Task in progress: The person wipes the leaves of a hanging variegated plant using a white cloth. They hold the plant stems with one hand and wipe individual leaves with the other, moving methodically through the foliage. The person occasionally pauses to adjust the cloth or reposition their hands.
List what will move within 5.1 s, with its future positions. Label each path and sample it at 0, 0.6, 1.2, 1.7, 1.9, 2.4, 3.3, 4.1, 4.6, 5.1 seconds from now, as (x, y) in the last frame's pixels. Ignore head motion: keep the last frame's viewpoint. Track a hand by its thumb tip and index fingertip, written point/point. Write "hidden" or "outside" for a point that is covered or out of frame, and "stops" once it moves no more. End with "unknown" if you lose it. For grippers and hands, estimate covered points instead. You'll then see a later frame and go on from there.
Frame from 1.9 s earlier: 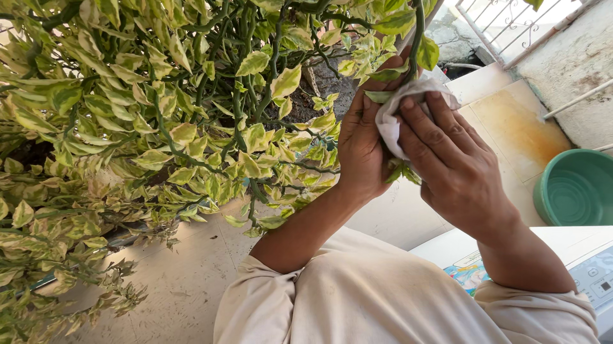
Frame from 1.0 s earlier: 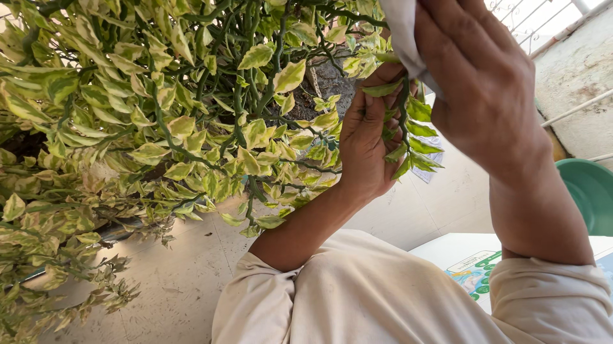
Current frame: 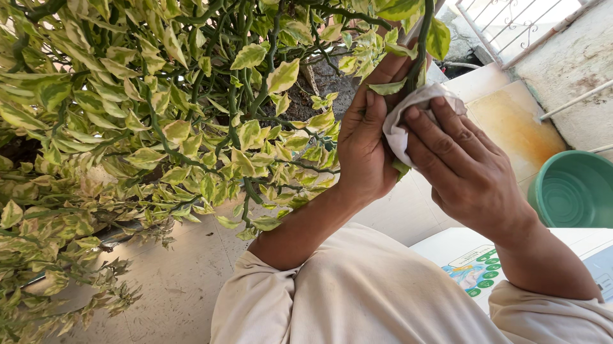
white wiping cloth: (414, 113) (473, 153) (404, 81) (463, 56) (532, 37) (397, 57) (391, 62) (465, 25) (397, 13) (442, 35)
left hand: (373, 95)/(394, 63) (375, 98)/(392, 72) (376, 105)/(382, 74) (367, 98)/(388, 68) (369, 96)/(391, 74) (364, 100)/(383, 88) (379, 103)/(384, 77) (368, 82)/(390, 58) (362, 86)/(386, 65) (361, 86)/(384, 64)
right hand: (429, 150)/(404, 131) (515, 181)/(483, 155) (412, 115)/(396, 101) (471, 82)/(455, 72) (483, 79)/(471, 67) (415, 81)/(399, 68) (415, 96)/(401, 71) (491, 44)/(459, 25) (451, 27)/(422, 10) (477, 42)/(447, 26)

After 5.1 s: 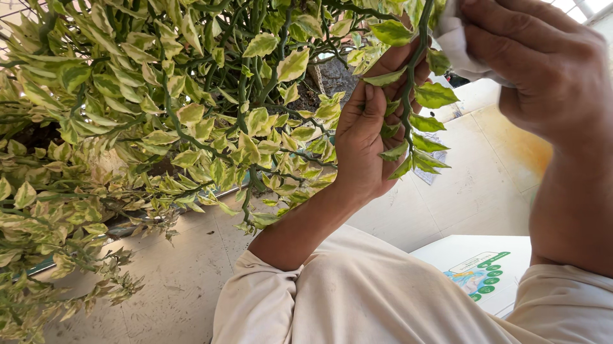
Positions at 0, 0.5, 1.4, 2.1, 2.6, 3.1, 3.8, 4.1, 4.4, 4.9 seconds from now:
white wiping cloth: (458, 40) (423, 59) (360, 94) (409, 85) (487, 81) (408, 105) (445, 107) (449, 136) (444, 181) (392, 253)
left hand: (374, 87)/(398, 66) (386, 92)/(407, 65) (384, 99)/(405, 69) (400, 107)/(404, 80) (386, 94)/(406, 69) (381, 91)/(401, 70) (375, 76)/(396, 50) (372, 97)/(407, 61) (388, 130)/(425, 99) (359, 199)/(399, 178)

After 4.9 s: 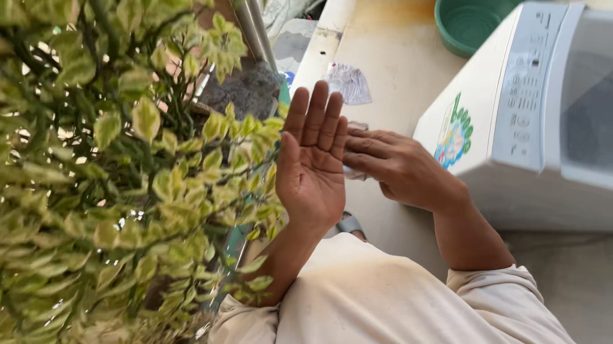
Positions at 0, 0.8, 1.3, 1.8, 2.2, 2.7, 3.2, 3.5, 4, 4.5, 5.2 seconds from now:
white wiping cloth: (355, 153) (348, 285) outside (476, 332) (418, 317) (443, 305) (430, 318) (426, 341) (426, 341) hidden hidden
left hand: (284, 135)/(301, 90) (288, 250)/(323, 216) (379, 317)/(408, 297) (438, 312)/(460, 301) (417, 282)/(430, 275) (396, 285)/(407, 280) (389, 296)/(396, 288) (393, 312)/(388, 302) outside outside outside
right hand: (366, 166)/(337, 150) (365, 293)/(340, 278) outside outside/(481, 327) (416, 319)/(417, 309) (443, 294)/(445, 288) (426, 310)/(424, 316) (413, 329)/(434, 330) outside/(422, 338) outside outside

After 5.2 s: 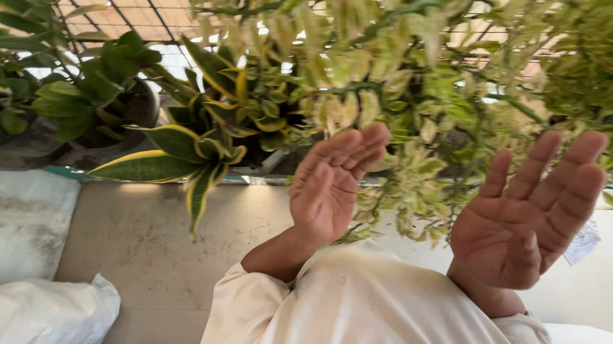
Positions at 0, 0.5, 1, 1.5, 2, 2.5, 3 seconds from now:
left hand: (327, 167)/(356, 142) (180, 123)/(201, 85) (176, 121)/(196, 82) (184, 118)/(202, 82) (186, 117)/(206, 81) (192, 119)/(211, 83) (195, 120)/(215, 83)
right hand: (529, 226)/(596, 170) (348, 127)/(316, 90) (307, 103)/(279, 94) (305, 106)/(282, 96) (310, 106)/(286, 96) (311, 109)/(287, 99) (313, 111)/(290, 100)

